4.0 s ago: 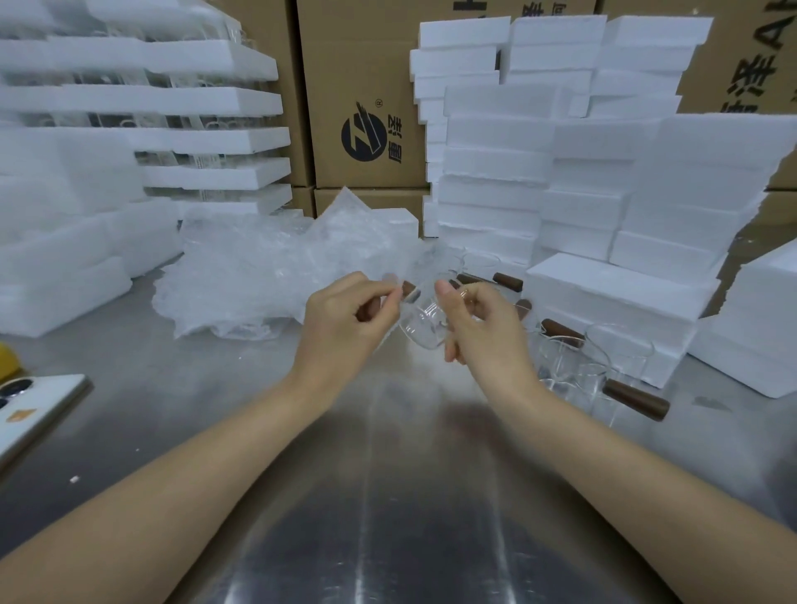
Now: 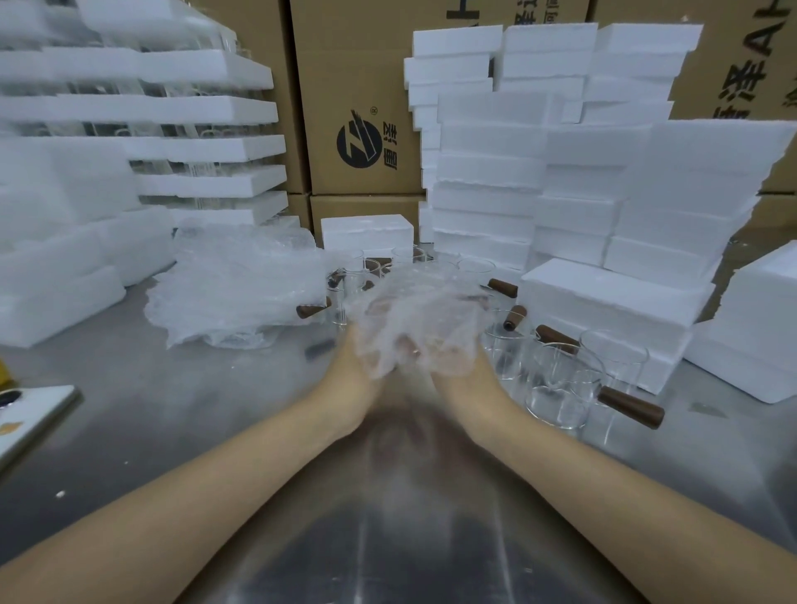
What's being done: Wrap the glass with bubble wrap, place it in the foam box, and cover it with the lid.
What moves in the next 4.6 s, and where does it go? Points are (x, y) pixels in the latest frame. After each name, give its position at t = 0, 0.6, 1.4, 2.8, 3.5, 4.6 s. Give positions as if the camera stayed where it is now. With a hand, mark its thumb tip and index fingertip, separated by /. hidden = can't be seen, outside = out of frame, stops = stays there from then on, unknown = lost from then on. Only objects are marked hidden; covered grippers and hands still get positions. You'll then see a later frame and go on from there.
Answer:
glass cup with wooden handle: (417, 330) (418, 320) (409, 316) (394, 317) stops
bubble wrap sheet: (417, 319) (418, 315) (409, 314) (390, 317) stops
left hand: (405, 337)/(411, 312) (429, 325)/(421, 293) (405, 297)/(400, 300) (380, 278)/(399, 303) (383, 316)/(390, 320) (398, 322)/(420, 312)
right hand: (405, 344)/(402, 339) (422, 339)/(422, 294) (398, 335)/(437, 278) (377, 346)/(403, 291) (375, 351)/(400, 309) (410, 330)/(411, 298)

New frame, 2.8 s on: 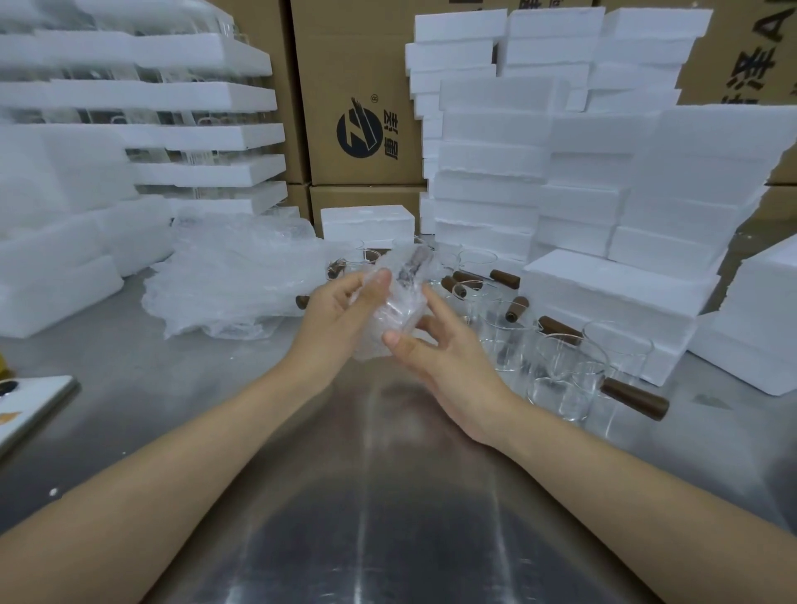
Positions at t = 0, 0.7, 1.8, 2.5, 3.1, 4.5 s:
glass cup with wooden handle: (396, 306) (399, 310) (398, 307) (403, 304) (406, 325) (403, 329)
bubble wrap sheet: (392, 306) (395, 300) (393, 301) (402, 294) (405, 320) (403, 321)
left hand: (382, 267)/(401, 292) (384, 306)/(391, 310) (400, 312)/(422, 302) (403, 307)/(418, 314) (409, 327)/(392, 351) (388, 324)/(398, 332)
right hand: (379, 336)/(405, 280) (376, 341)/(402, 299) (412, 320)/(414, 287) (419, 317)/(423, 279) (432, 331)/(413, 304) (415, 330)/(408, 322)

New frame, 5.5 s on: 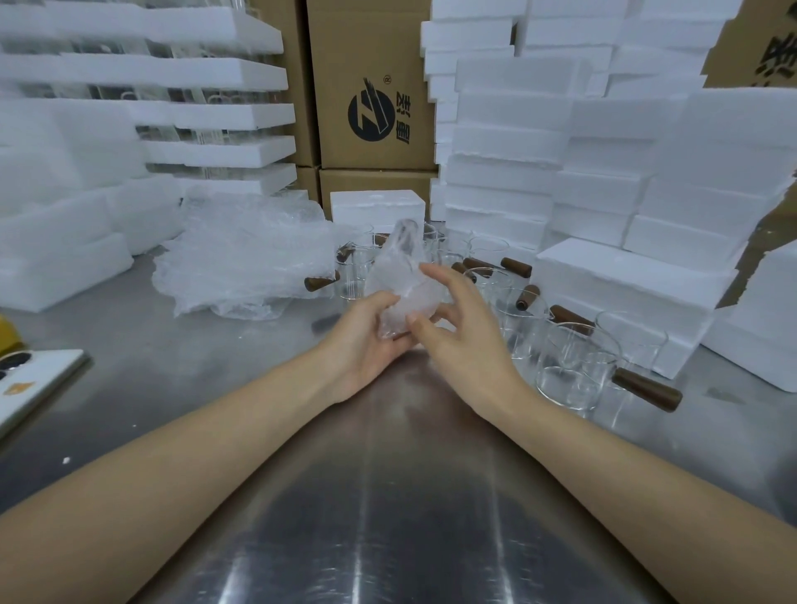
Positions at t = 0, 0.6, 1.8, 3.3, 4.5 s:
glass cup with wooden handle: (406, 293) (409, 279) (397, 290) (365, 263) (408, 299)
bubble wrap sheet: (405, 286) (410, 275) (401, 288) (378, 263) (418, 294)
white foam box base: (633, 281) (633, 281) (601, 277) (406, 372) (406, 372)
left hand: (400, 302)/(428, 300) (432, 290)/(393, 237) (354, 249)/(394, 263) (312, 203)/(357, 233) (442, 316)/(436, 296)
right hand: (413, 314)/(415, 262) (418, 295)/(430, 261) (591, 283)/(597, 250) (415, 291)/(413, 223) (451, 302)/(448, 242)

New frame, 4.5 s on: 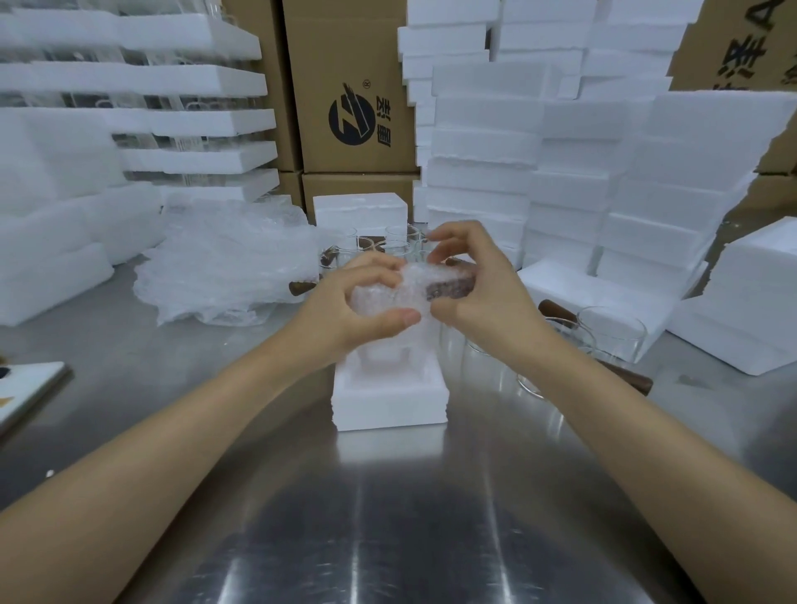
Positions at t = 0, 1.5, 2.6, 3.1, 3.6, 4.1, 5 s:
glass cup with wooden handle: (389, 299) (365, 298) (369, 302) (363, 302) (369, 300) (375, 302) (376, 300)
bubble wrap sheet: (398, 294) (374, 296) (376, 297) (368, 299) (375, 298) (379, 297) (385, 296)
white foam box base: (390, 374) (392, 331) (392, 330) (400, 330) stops
white foam box lid: (600, 309) (600, 309) (600, 309) (600, 309) (600, 309) (600, 309) (580, 285)
left hand: (421, 314)/(416, 296) (370, 295)/(370, 280) (386, 293)/(363, 327) (275, 232)/(331, 267) (396, 298)/(385, 291) (391, 290)/(377, 310) (395, 293)/(372, 303)
right hand: (431, 301)/(426, 243) (417, 333)/(413, 334) (420, 334)/(411, 331) (470, 250)/(446, 239) (578, 241)/(553, 234) (416, 323)/(383, 307) (571, 290)/(576, 290)

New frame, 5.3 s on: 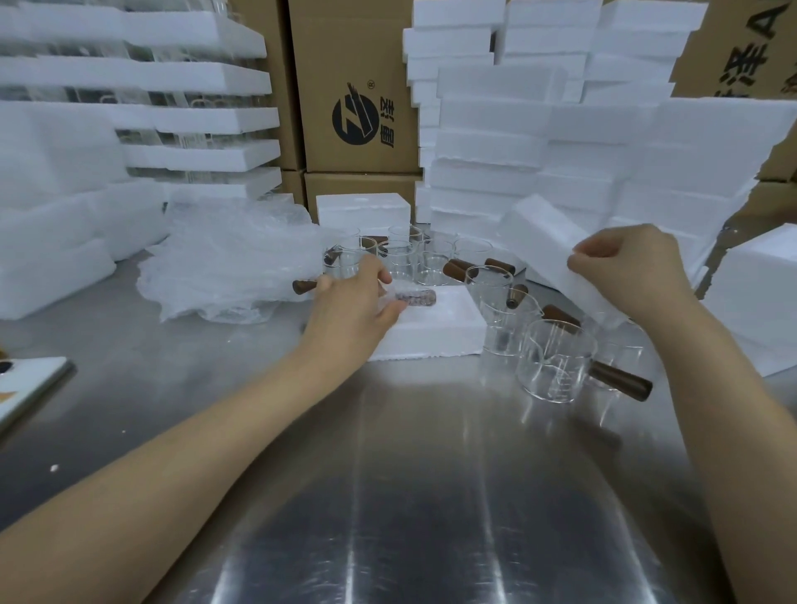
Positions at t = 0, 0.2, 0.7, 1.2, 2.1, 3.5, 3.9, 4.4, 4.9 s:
white foam box lid: (564, 259) (525, 187) (445, 198) (403, 273) (426, 209) (422, 229) (415, 223) (407, 285) (406, 292)
left hand: (403, 289)/(384, 274) (412, 282)/(394, 259) (361, 210)/(380, 225) (341, 248)/(340, 280) (308, 209)/(336, 271) (368, 337)/(346, 302) (291, 217)/(316, 221) (338, 262)/(345, 261) (341, 266)/(350, 279)
right hand: (572, 256)/(568, 253) (550, 201)/(549, 193) (442, 254)/(433, 233) (458, 290)/(454, 246) (453, 271)/(480, 256) (437, 287)/(476, 281) (445, 275)/(473, 247) (450, 315)/(466, 271) (451, 320)/(463, 281)

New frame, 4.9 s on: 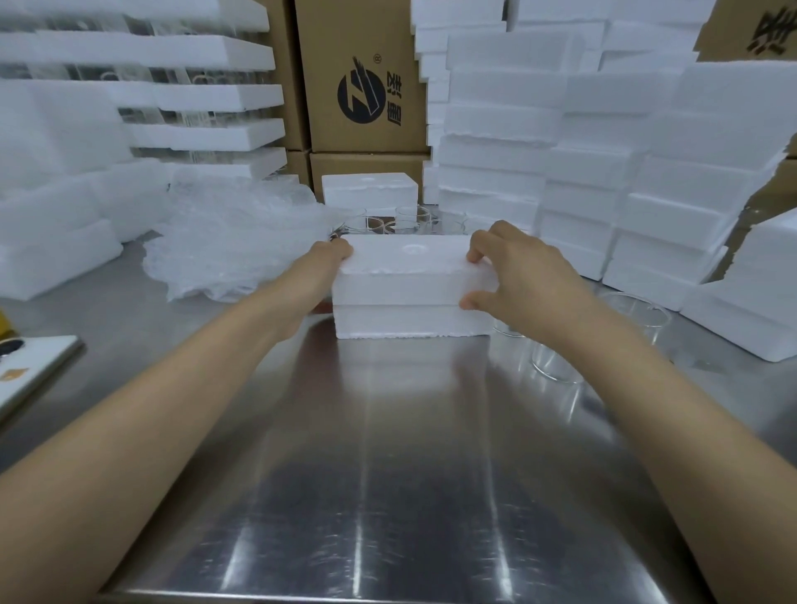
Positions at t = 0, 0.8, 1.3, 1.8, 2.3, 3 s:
left hand: (347, 244)/(356, 258) (349, 243)/(369, 273) (363, 240)/(364, 269) (367, 248)/(365, 270) (370, 252)/(377, 270) (371, 243)/(383, 265)
right hand: (459, 299)/(472, 259) (463, 290)/(461, 253) (465, 286)/(457, 247) (472, 283)/(464, 250) (495, 288)/(461, 251) (480, 285)/(464, 254)

